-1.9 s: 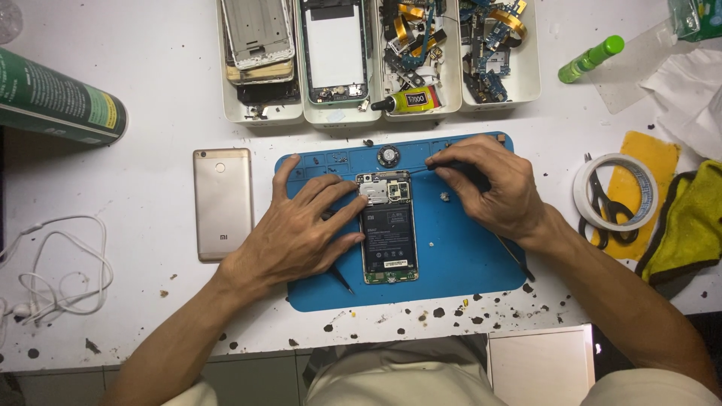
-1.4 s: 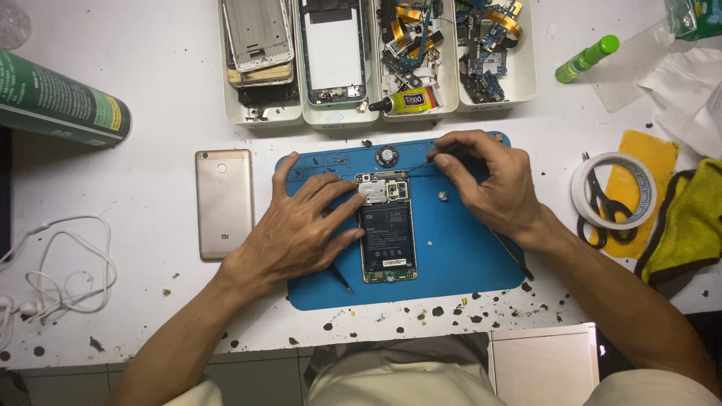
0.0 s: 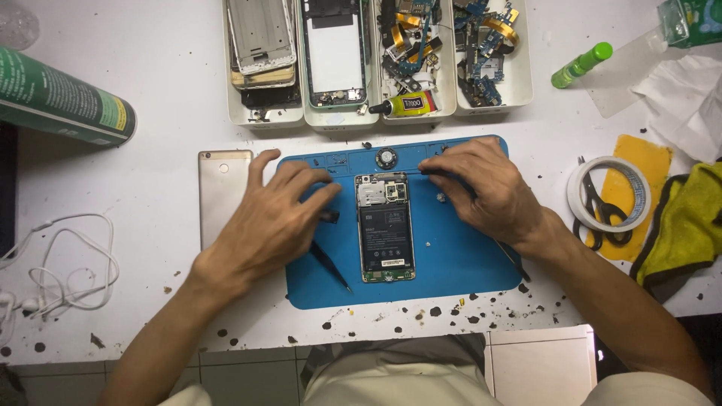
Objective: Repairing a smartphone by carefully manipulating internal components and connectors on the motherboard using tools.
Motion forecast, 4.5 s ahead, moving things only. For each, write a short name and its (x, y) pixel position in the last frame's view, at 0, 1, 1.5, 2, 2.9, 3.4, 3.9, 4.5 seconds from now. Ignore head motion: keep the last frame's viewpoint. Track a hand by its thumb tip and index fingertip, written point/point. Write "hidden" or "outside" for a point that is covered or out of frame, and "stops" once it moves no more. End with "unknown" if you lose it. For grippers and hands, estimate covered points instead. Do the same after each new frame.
black tweezers: (326, 263) (369, 173) (374, 174) (376, 176) (378, 177) (345, 188) (339, 225) (339, 215)
small precision screwdriver: (437, 173) (436, 173) (434, 172) (434, 173) (443, 157) (452, 152) (428, 157) (426, 157)
left hand: (323, 205)/(338, 193) (351, 176)/(359, 171) (356, 179)/(365, 177) (356, 181)/(365, 179) (357, 182)/(369, 178) (320, 191)/(337, 180) (340, 247)/(333, 224) (343, 236)/(325, 222)
right hand: (433, 175)/(423, 165) (432, 177)/(423, 165) (432, 176)/(420, 165) (433, 174)/(422, 165) (448, 156)/(439, 140) (459, 149)/(450, 127) (433, 159)/(429, 136) (432, 160)/(428, 136)

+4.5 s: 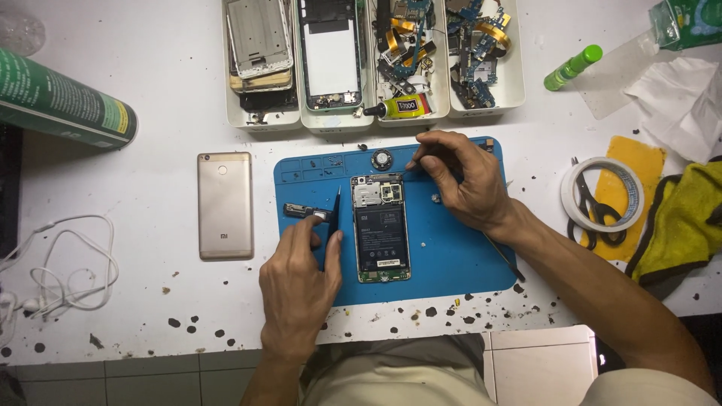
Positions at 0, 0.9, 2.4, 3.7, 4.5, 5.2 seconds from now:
small precision screwdriver: (420, 158) (412, 159) (401, 161) stops
left hand: (339, 237)/(322, 223) (373, 271)/(377, 218) (371, 284)/(377, 242) stops
right hand: (425, 161)/(421, 137) (420, 166)/(413, 145) (406, 162)/(390, 147) (405, 155)/(396, 145) (400, 161)/(391, 150) (408, 154)/(397, 145)

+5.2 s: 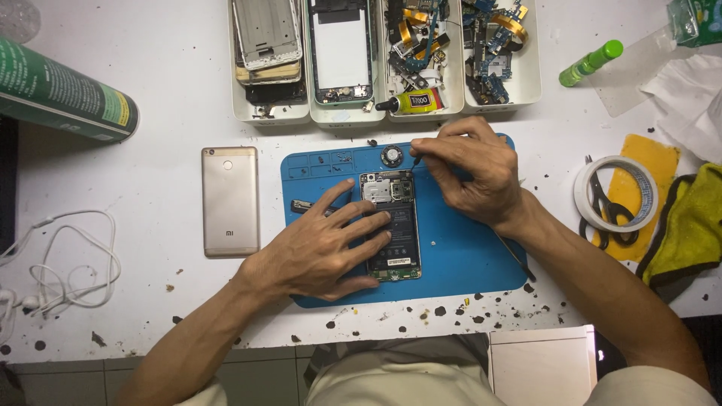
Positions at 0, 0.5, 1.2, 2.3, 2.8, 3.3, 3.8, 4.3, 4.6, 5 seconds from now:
small precision screwdriver: (417, 160) (418, 160) (416, 160) (418, 155) (414, 161) (412, 164) (413, 162) (413, 163) (412, 163) (458, 140)
left hand: (380, 282)/(388, 240) (382, 283)/(388, 240) (381, 283)/(387, 240) (381, 283)/(387, 240) (380, 283)/(387, 241) (380, 284)/(388, 240) (380, 283)/(388, 241) (381, 282)/(387, 241) (380, 284)/(387, 241) (376, 255)/(386, 229)
right hand: (423, 152)/(412, 142) (422, 152)/(415, 143) (418, 151)/(410, 143) (416, 155)/(413, 139) (418, 155)/(407, 145) (410, 162)/(402, 150) (412, 161)/(408, 150) (418, 158)/(404, 146) (415, 156)/(404, 148) (468, 130)/(463, 114)

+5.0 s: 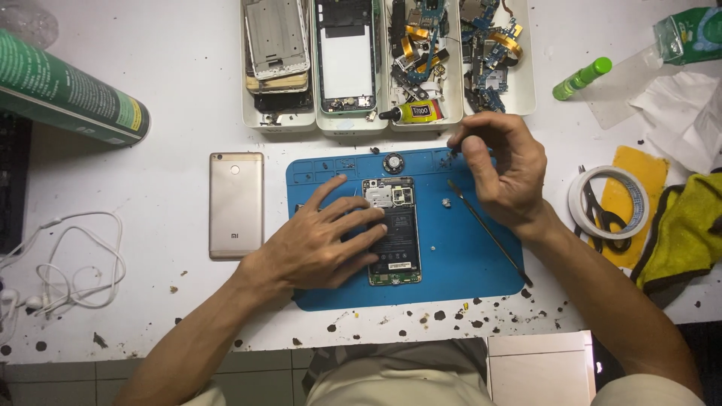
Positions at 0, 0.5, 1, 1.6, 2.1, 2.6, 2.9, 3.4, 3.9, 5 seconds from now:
left hand: (378, 258)/(388, 232) (367, 224)/(364, 186) (369, 225)/(365, 182) (354, 218)/(369, 207) (344, 196)/(351, 188) (321, 179)/(297, 209) (354, 224)/(368, 215) (345, 228)/(374, 230) (366, 245)/(379, 242) (385, 267)/(382, 238)
right hand: (467, 137)/(463, 122) (416, 200)/(415, 181) (416, 196)/(412, 184) (418, 215)/(414, 207) (443, 185)/(447, 189) (479, 156)/(512, 180) (423, 229)/(426, 227) (416, 232)/(415, 229) (413, 247)/(414, 228) (412, 247)/(418, 224)

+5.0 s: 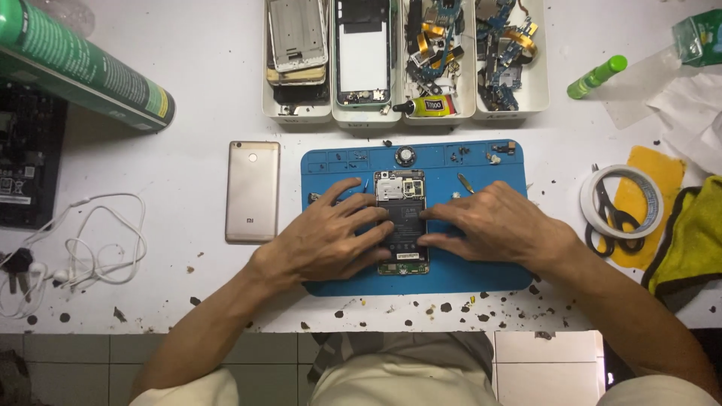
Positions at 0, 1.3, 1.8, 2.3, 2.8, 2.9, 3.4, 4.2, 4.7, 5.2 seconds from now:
left hand: (392, 257)/(391, 229) (394, 298)/(385, 275) (387, 291)/(380, 274) (389, 291)/(382, 277) (391, 288)/(388, 276) (393, 285)/(389, 275) stops
right hand: (420, 239)/(427, 217) (434, 293)/(421, 270) (436, 294)/(426, 270) (436, 291)/(426, 271) (436, 283)/(426, 264) (435, 281)/(424, 262) (434, 284)/(425, 259) (435, 278)/(427, 257) stops

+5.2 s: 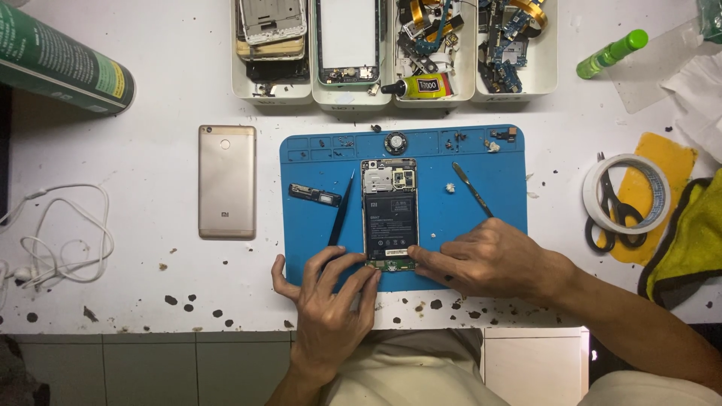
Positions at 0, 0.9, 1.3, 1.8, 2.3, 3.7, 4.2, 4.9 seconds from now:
left hand: (378, 277)/(371, 273) (378, 276)/(373, 272) (348, 270)/(355, 267) (334, 270)/(329, 265) (326, 278)/(318, 273) (342, 281)/(334, 273) (384, 280)/(376, 248) (334, 253)/(361, 231)
right hand: (425, 272)/(414, 251) (427, 271)/(414, 252) (437, 256)/(420, 247) (435, 245)/(437, 235) (429, 256)/(452, 245) (448, 228)/(428, 223) (421, 275)/(414, 252) (421, 270)/(411, 237)

